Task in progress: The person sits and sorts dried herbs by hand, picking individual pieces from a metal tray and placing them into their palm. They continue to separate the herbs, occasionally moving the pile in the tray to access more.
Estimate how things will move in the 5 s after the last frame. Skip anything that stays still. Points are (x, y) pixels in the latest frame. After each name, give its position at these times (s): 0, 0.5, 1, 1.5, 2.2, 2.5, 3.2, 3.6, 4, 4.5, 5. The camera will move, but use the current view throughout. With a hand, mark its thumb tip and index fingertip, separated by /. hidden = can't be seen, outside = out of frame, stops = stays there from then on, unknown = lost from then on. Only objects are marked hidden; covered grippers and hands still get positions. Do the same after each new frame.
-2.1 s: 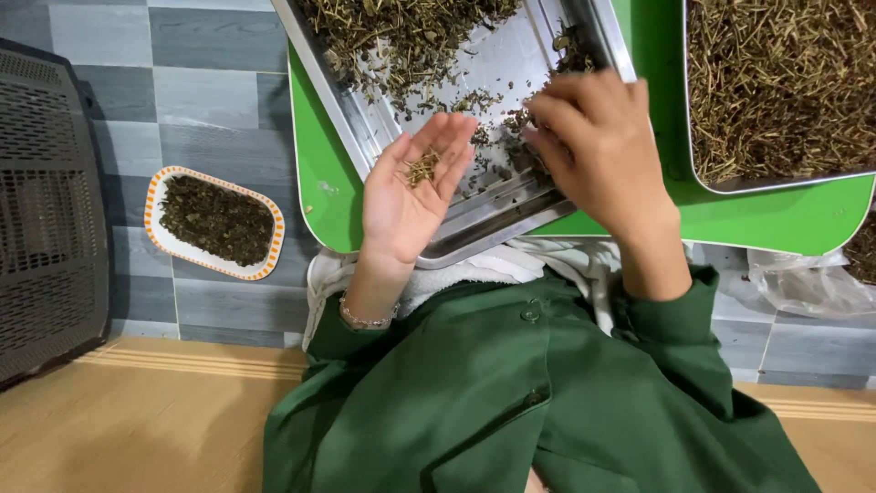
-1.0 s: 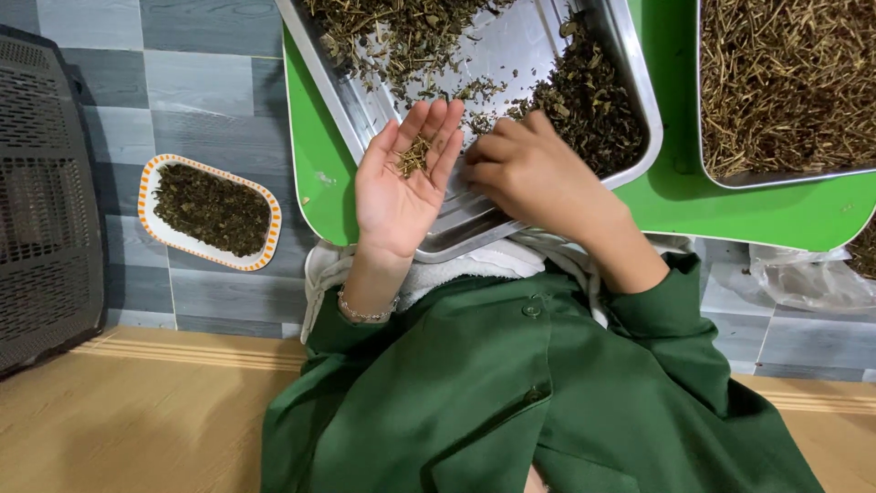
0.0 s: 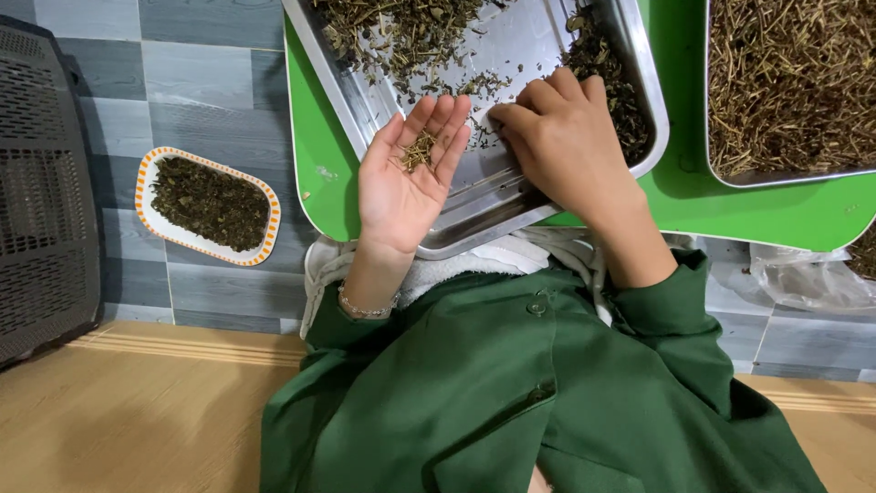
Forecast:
small handful of dried stems: (418, 151) (418, 151) (416, 152) (415, 154) (415, 153) (417, 150) (447, 160) (380, 142) (387, 144) (391, 143) (400, 145)
left hand: (400, 118)/(431, 102) (398, 118)/(431, 101) (398, 118)/(429, 98) (396, 120)/(429, 103) (398, 118)/(430, 101) (399, 115)/(432, 99) (432, 127)/(473, 104) (360, 111)/(388, 80) (366, 112)/(394, 86) (370, 112)/(398, 88) (381, 114)/(410, 93)
right hand: (500, 120)/(494, 110) (483, 122)/(492, 128) (508, 112)/(513, 106) (474, 128)/(495, 126) (485, 122)/(498, 117) (484, 128)/(499, 116) (483, 135)/(469, 128) (471, 134)/(454, 115) (472, 125)/(463, 114) (487, 121)/(485, 119) (496, 122)/(494, 122)

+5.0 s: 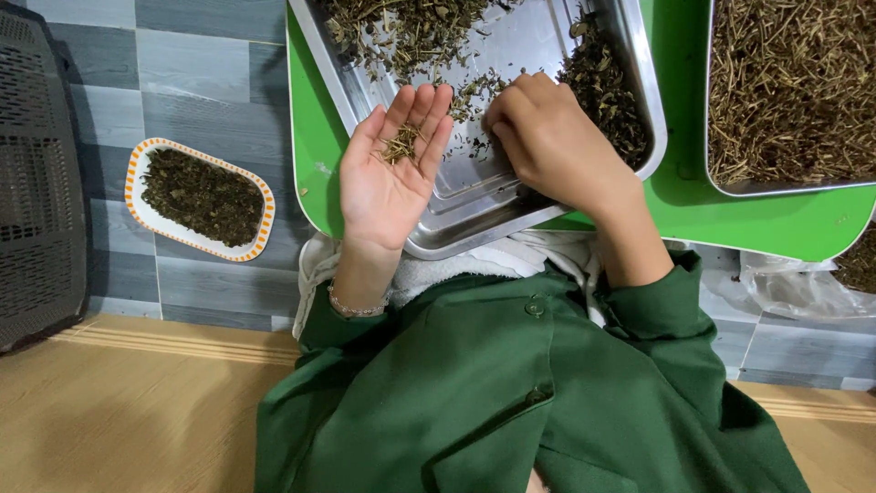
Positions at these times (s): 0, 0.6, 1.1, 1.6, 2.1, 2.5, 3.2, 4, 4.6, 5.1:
small handful of dried stems: (400, 144) (379, 143) (379, 141) (428, 146) (383, 140) (406, 143) (387, 137) (386, 136) (415, 137) (432, 159)
left hand: (382, 112)/(411, 92) (356, 113)/(382, 91) (358, 111)/(384, 89) (408, 110)/(449, 91) (361, 107)/(386, 83) (386, 106)/(427, 82) (367, 103)/(393, 77) (365, 103)/(388, 79) (396, 98)/(428, 81) (420, 125)/(452, 99)
right hand: (497, 124)/(495, 124) (438, 168)/(453, 164) (462, 157)/(456, 148) (466, 125)/(461, 117) (486, 125)/(499, 128) (460, 142)/(463, 137) (447, 105)/(464, 116) (465, 103)/(469, 101) (527, 95)/(534, 96) (458, 158)/(477, 147)

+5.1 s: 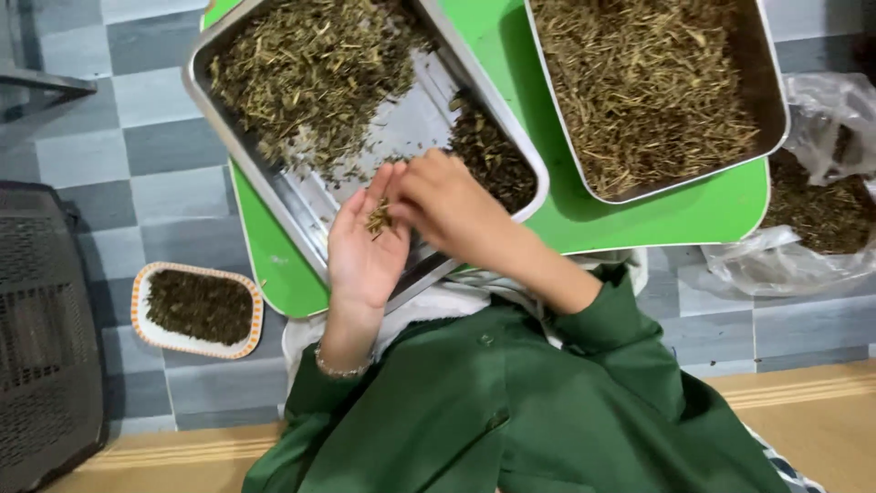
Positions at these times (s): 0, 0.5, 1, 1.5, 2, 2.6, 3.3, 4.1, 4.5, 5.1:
small handful of dried stems: (378, 219) (370, 206) (361, 208) stops
left hand: (362, 193)/(386, 168) (351, 180)/(370, 156) (343, 186)/(358, 163) (341, 182)/(360, 161) (341, 183)/(358, 162) (344, 183)/(363, 167) (350, 182)/(375, 166) (344, 185)/(365, 164) stops
right hand: (384, 215)/(401, 203) (442, 160)/(443, 152) (436, 153)/(438, 157) (446, 172)/(441, 168) (444, 145)/(439, 146) (435, 157)/(430, 147) (416, 167)/(418, 157) (413, 171)/(413, 163) (424, 160)/(418, 158) (425, 155)/(423, 147)

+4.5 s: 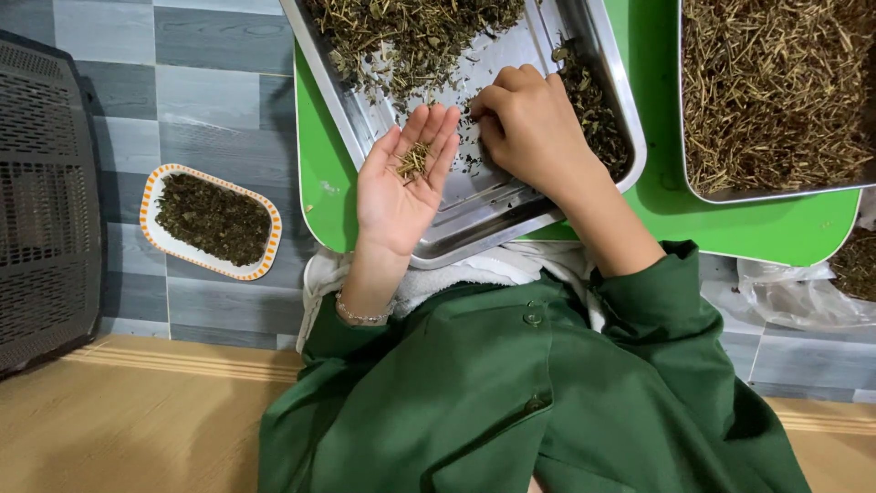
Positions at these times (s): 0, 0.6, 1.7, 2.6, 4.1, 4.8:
small handful of dried stems: (412, 162) (413, 162) (416, 162) (395, 157) (393, 154) (410, 157)
left hand: (398, 130)/(426, 110) (397, 130)/(426, 112) (401, 127)/(435, 110) (373, 127)/(395, 105) (370, 128)/(393, 101) (392, 126)/(427, 108)
right hand: (486, 116)/(479, 113) (491, 111)/(492, 101) (455, 134)/(452, 134) (474, 109)/(526, 124) (445, 126)/(450, 124) (449, 120)/(458, 103)

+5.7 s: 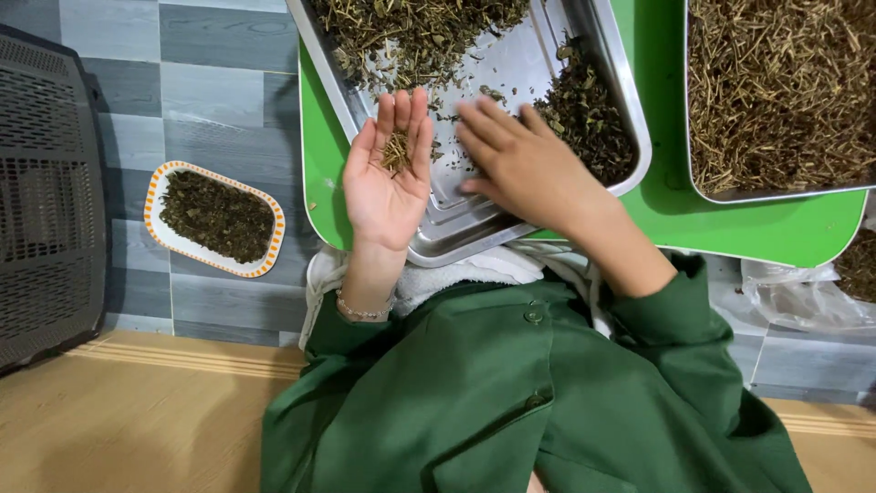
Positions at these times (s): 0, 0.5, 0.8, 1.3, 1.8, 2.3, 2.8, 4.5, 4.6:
shallow steel tray: (468, 90) (468, 90) (468, 90) (468, 90) (468, 90) (468, 90) (468, 90) (313, 85) (326, 90)
pile of dark dried leaves: (589, 115) (593, 116) (575, 130) (600, 124) (654, 158) stops
right hand: (458, 191)/(455, 124) (459, 217)/(494, 134) (406, 253)/(411, 174) (448, 185)/(495, 91) (413, 208)/(408, 126) (436, 275)/(432, 185) (420, 284)/(415, 226) (407, 193)/(388, 181) (416, 199)/(415, 182)

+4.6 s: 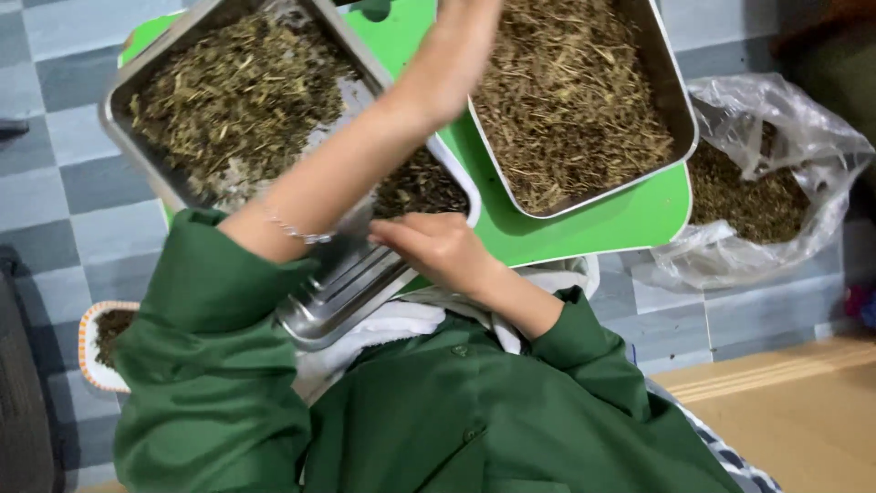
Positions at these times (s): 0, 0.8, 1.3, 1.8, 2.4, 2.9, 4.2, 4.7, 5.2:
shallow steel tray: (290, 159) (457, 122) (468, 133) stops
pile of mixed dried leaves and stems: (235, 107) (235, 107) (446, 52) (437, 55) (445, 26) (446, 25) (440, 38) (437, 40) (434, 42)
left hand: (487, 8)/outside (414, 170)/(413, 141) (439, 108)/(464, 112) (418, 180)/(415, 196) (380, 127)/(406, 142) (431, 63)/(457, 63) (358, 40)/(380, 28) (335, 116)/(351, 95) (349, 128)/(370, 114)
right hand: (378, 243)/(375, 228) (484, 283)/(490, 262) (502, 298)/(505, 268) (436, 142)/(439, 156) (440, 89)/(423, 85) (469, 93)/(462, 96) (537, 30)/(529, 34) unknown

